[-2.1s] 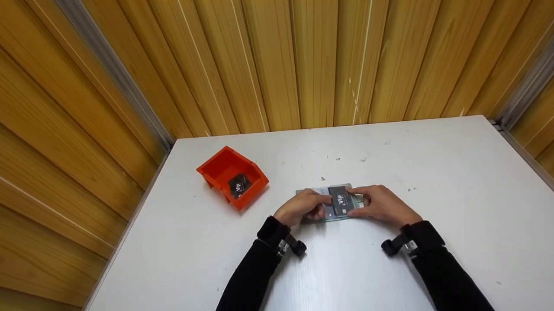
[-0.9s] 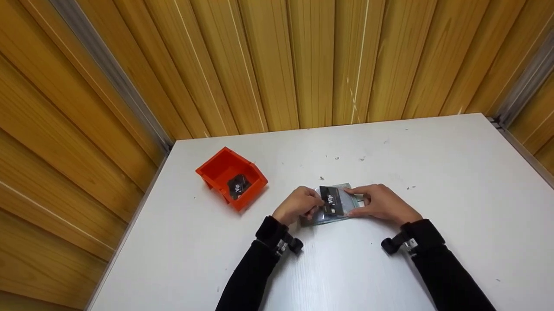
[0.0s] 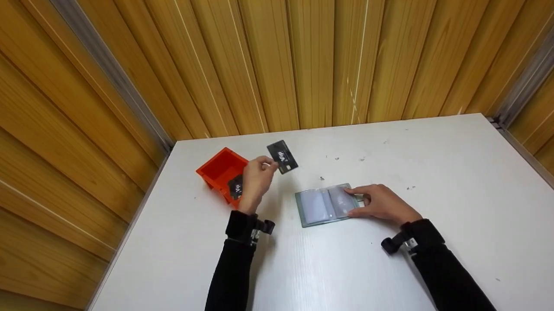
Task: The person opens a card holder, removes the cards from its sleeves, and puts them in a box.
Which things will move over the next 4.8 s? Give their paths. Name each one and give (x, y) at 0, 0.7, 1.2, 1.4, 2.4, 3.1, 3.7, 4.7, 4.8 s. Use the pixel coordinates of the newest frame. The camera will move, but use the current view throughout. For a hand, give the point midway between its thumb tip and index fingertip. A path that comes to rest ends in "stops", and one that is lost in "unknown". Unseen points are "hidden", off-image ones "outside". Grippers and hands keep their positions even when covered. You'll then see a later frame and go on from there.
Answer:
black VIP card: (282, 156) (238, 178) (240, 184) stops
left hand: (281, 168) (233, 178) (233, 184) (235, 181) (319, 202) (315, 198) (328, 203) (335, 200) (336, 201)

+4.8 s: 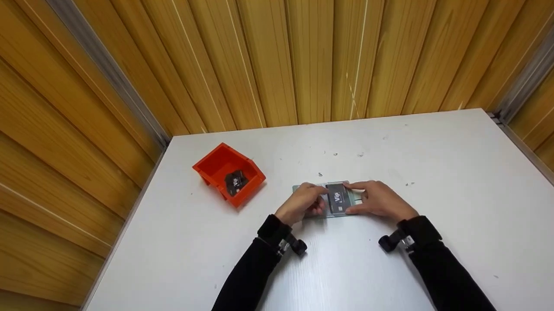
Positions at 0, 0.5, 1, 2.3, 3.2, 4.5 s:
black VIP card: (338, 198) (339, 198) (337, 199) (238, 153) (237, 179) (233, 182)
left hand: (334, 197) (333, 204) (333, 209) (237, 160) (231, 183) (296, 173)

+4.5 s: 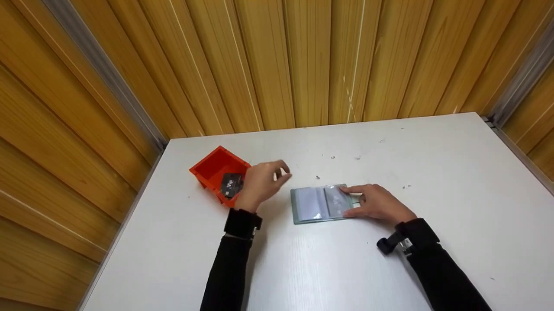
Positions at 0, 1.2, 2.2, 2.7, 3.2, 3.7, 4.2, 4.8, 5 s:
black VIP card: hidden (335, 201) (336, 203) (337, 203) (336, 202) (337, 202) (331, 201) (286, 166) (248, 149)
left hand: (293, 176) (316, 193) (332, 207) (332, 199) (331, 201) (333, 212) (327, 210) (284, 172) (245, 157)
right hand: (346, 205) (335, 208) (346, 207) stops

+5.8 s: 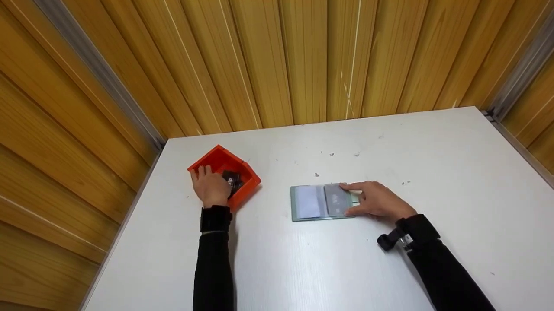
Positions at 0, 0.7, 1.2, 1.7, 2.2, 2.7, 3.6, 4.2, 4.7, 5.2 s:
black VIP card: hidden hidden hidden (335, 200) (335, 200) (336, 200) (329, 200) (252, 159) (228, 176) (231, 184)
left hand: (224, 184) (258, 166) (312, 208) (314, 191) (309, 199) (331, 202) (325, 208) (253, 164) (222, 176) (227, 186)
right hand: (347, 204) (347, 204) (347, 208) (332, 203) (350, 203) stops

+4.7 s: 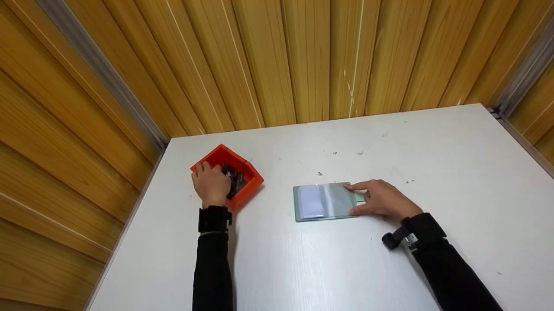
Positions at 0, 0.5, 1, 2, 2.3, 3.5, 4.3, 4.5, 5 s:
left hand: (224, 176) (230, 185) (237, 164) (313, 210) (314, 210) (313, 209) (311, 196) (315, 199) (336, 204)

